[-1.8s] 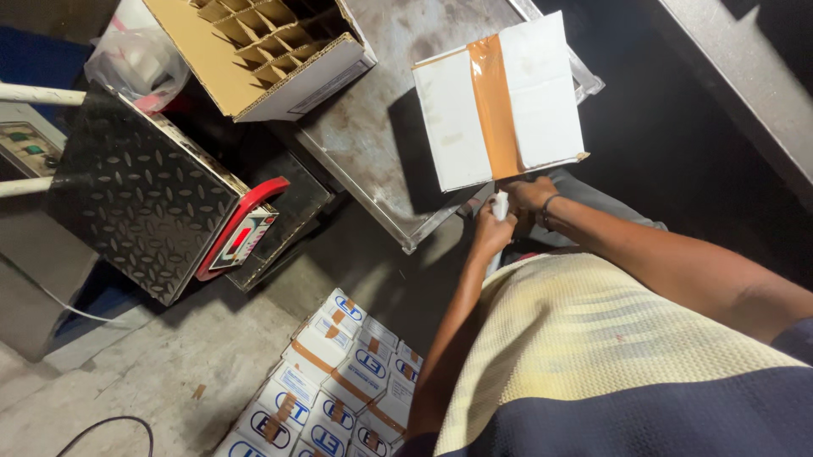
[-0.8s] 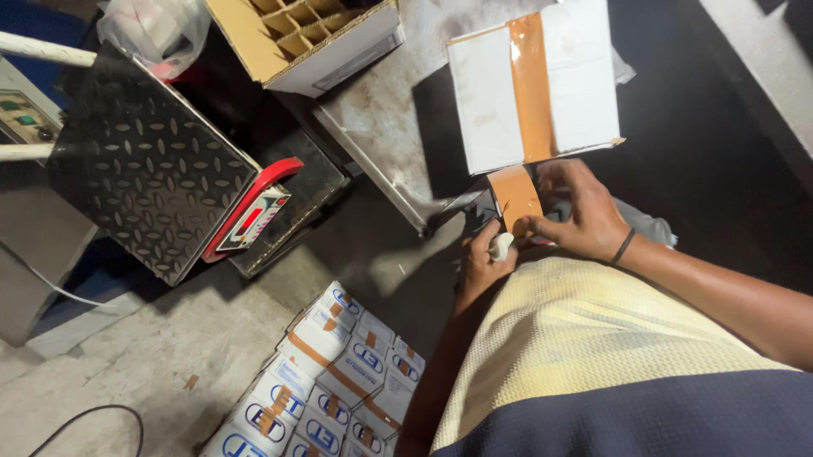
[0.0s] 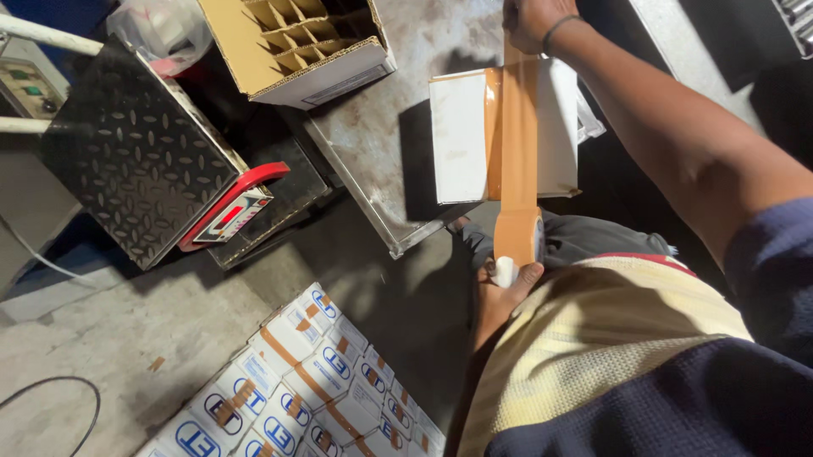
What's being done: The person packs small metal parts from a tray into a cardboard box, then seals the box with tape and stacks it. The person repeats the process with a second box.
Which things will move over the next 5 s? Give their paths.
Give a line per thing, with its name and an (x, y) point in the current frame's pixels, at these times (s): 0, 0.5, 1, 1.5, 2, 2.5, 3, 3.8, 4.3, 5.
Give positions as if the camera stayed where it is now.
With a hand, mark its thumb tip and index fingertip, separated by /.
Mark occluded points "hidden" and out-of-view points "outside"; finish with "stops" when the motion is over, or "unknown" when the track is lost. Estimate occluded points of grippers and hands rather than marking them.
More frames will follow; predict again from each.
white taped cardboard box: (503, 133) (503, 133) (503, 133) (503, 133) (503, 133) (520, 142) (551, 142) (232, 153) (220, 129) (237, 103)
brown tape roll: (518, 237) (519, 226) (518, 229) (516, 232) (402, 203) (364, 176) stops
bundle of plastic bags: (504, 270) (504, 233) (496, 241) (488, 250) (431, 259) (470, 243) hidden hidden (290, 298) (163, 200)
left hand: (537, 267)/(525, 268) (520, 221)/(515, 218) (522, 196)/(513, 193) (493, 257)/(489, 248) (441, 243)/(432, 246) (481, 237)/(475, 221) (526, 216)/(540, 222) (224, 229)/(213, 226) (291, 280)/(296, 278) (168, 196)/(164, 201)
right hand: (503, 45)/(499, 33) (470, 107)/(470, 58) (491, 233)/(476, 207) (501, 200)/(503, 212) (407, 238)/(405, 224) (569, 77)/(556, 77) (567, 33)/(554, 57) (223, 23)/(212, 33) (304, 118)/(308, 122) (144, 20)/(149, 25)

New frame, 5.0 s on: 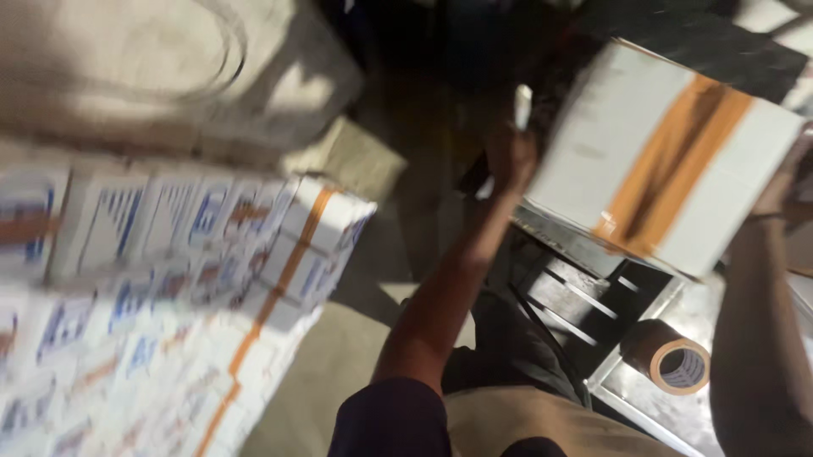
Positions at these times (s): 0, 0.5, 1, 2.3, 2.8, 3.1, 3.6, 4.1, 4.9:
white taped cardboard box: (663, 163) (502, 316) (373, 442) hidden hidden hidden hidden hidden hidden
bundle of plastic bags: (522, 108) (421, 352) outside (300, 399) (387, 456) (375, 344) (414, 328) (432, 311) (470, 303)
left hand: (532, 114)/(519, 108) (448, 330)/(447, 327) outside (284, 397)/(296, 393) outside/(382, 448) (372, 358)/(368, 343) (423, 344)/(413, 332) (455, 320)/(443, 317) (457, 364)/(448, 364)
right hand: outside/(774, 77) (518, 264)/(508, 243) (299, 434)/(300, 432) (258, 406)/(264, 402) outside outside outside outside outside

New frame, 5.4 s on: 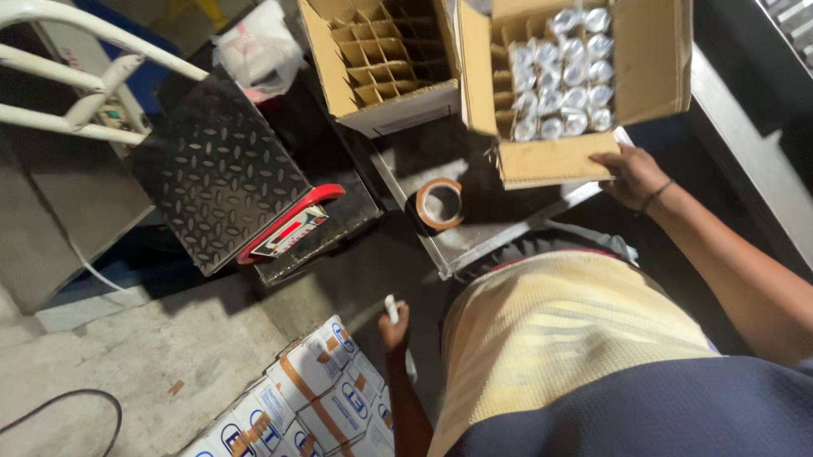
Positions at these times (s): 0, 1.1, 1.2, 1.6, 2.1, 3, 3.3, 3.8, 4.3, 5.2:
bundle of plastic bags: (393, 311) (506, 229) (504, 235) (491, 234) (502, 233) (503, 211) (537, 188) (513, 154) (500, 163) (519, 189)
open cardboard box of bagged parts: (561, 76) (528, 150) (524, 154) (518, 154) (546, 159) stops
clear plastic bag: hidden hidden hidden hidden hidden hidden (582, 174) (542, 179) (528, 167) (540, 173)
left hand: (407, 297)/(405, 296) (519, 234)/(475, 200) (514, 237)/(472, 204) (505, 239)/(455, 209) (537, 258)/(495, 234) (479, 183)/(494, 170) (539, 153)/(546, 137) (536, 156)/(522, 155) (535, 158)/(523, 154) (543, 181)/(532, 183)
right hand: (592, 155)/(589, 155) (577, 151)/(578, 139) (576, 155)/(580, 146) (566, 157)/(581, 149) (607, 158)/(612, 149) (552, 203)/(550, 189) (591, 137)/(585, 148) (591, 176)/(595, 160) (807, 83)/outside (802, 41)/outside

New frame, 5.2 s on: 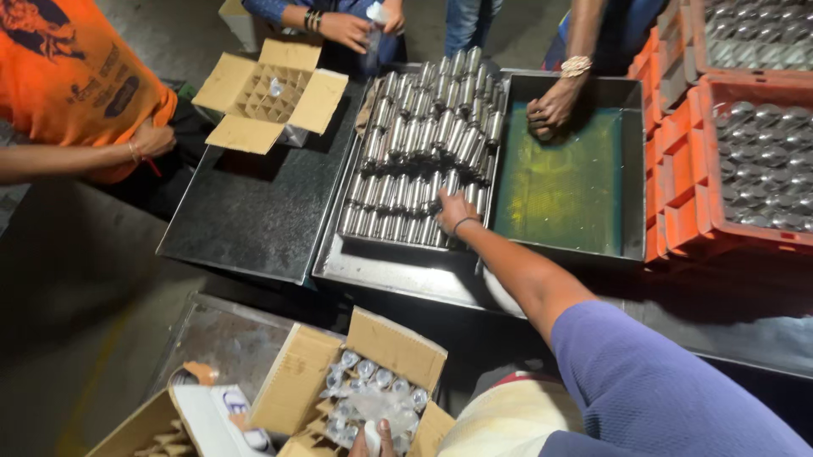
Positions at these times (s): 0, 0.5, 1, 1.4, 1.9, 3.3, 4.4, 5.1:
bundle of plastic bags: (372, 438) (385, 439) (379, 431) (386, 453) outside (381, 379) (364, 416) outside
steel cylindrical pin: (451, 185) (454, 183) (417, 287) (377, 405) outside hidden hidden hidden
steel cylindrical pin: hidden hidden hidden hidden hidden hidden (415, 327) (372, 446)
clear plastic bag: (379, 409) (386, 403) (388, 392) (345, 418) outside hidden hidden hidden
clear plastic bag: hidden hidden hidden hidden hidden (412, 385) (384, 398) (374, 448)
left hand: (383, 415)/(381, 419) (394, 421)/(383, 418) (387, 414)/(386, 421) (395, 432)/(392, 428) outside (401, 371)/(386, 380) (369, 405)/(366, 412) outside
right hand: (440, 215)/(442, 196) (442, 208)/(446, 177) (442, 274)/(432, 274) (404, 400)/(384, 396) outside (413, 362)/(404, 346) (427, 293)/(424, 302) (380, 452)/(361, 449)

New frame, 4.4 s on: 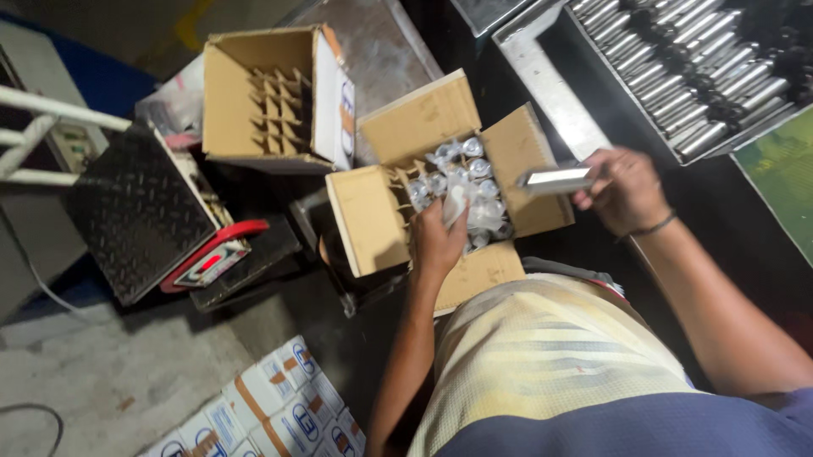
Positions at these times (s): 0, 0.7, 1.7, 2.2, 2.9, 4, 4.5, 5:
bundle of plastic bags: (452, 207) (405, 280) (467, 239) (441, 222) (457, 239) (425, 241) (421, 216) (431, 225)
steel cylindrical pin: (556, 179) (422, 229) hidden hidden hidden hidden hidden hidden
clear plastic bag: (480, 209) (422, 231) hidden hidden hidden hidden hidden hidden
clear plastic bag: hidden hidden (498, 238) (475, 218) (470, 210) hidden hidden hidden
clear plastic bag: hidden hidden hidden hidden hidden (474, 224) (455, 211) (464, 216)
left hand: (465, 204)/(455, 206) (393, 250)/(398, 253) (485, 222)/(483, 212) (460, 214)/(448, 225) (466, 216)/(471, 217) (441, 214)/(442, 214) (438, 211)/(425, 220) (450, 218)/(440, 223)
right hand: (605, 160)/(590, 165) (425, 238)/(412, 223) (505, 225)/(488, 194) (731, 104)/(747, 87) (490, 212)/(477, 206) (477, 206)/(483, 204) (605, 154)/(627, 130) (702, 83)/(733, 56)

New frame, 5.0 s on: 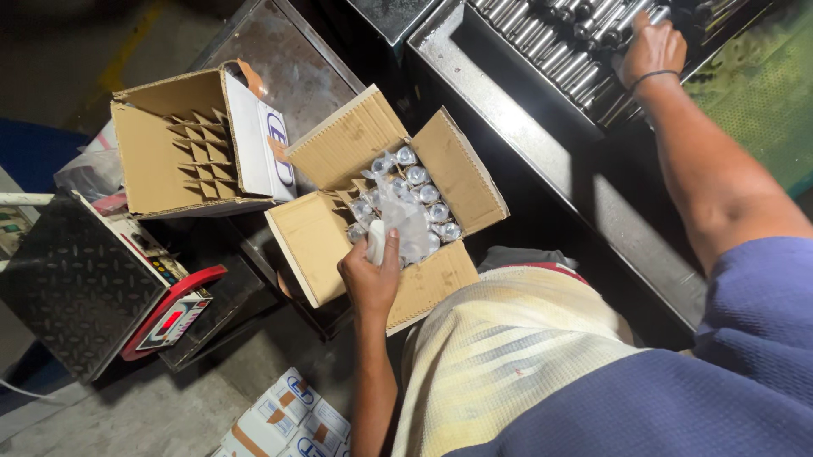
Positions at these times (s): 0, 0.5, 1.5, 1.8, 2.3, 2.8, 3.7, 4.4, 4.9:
bundle of plastic bags: (376, 241) (398, 220) (372, 291) (404, 262) (392, 224) (376, 242) (376, 227) (358, 268) (389, 256)
steel cylindrical pin: (650, 20) (456, 200) (352, 208) hidden hidden hidden hidden hidden hidden
steel cylindrical pin: hidden hidden hidden hidden hidden outside (399, 212) (411, 227) (384, 217)
clear plastic bag: (406, 226) (421, 205) (357, 213) hidden hidden hidden hidden hidden hidden
clear plastic bag: hidden hidden hidden (404, 223) (420, 209) (400, 214) (379, 191) (347, 212) (369, 224)
left hand: (392, 231)/(385, 237) (413, 217)/(407, 212) (359, 269)/(364, 256) (381, 235)/(381, 224) (406, 225)/(400, 224) (389, 230)/(383, 236) (379, 219)/(389, 227) (342, 235)/(356, 231) (391, 237)/(400, 237)
right hand: (612, 54)/(634, 25) (482, 190)/(473, 185) (348, 233)/(333, 212) (406, 211)/(410, 213) (472, 196)/(465, 157) outside/(617, 1) (392, 207)/(393, 200) (423, 232)/(401, 214) (398, 221)/(383, 204)

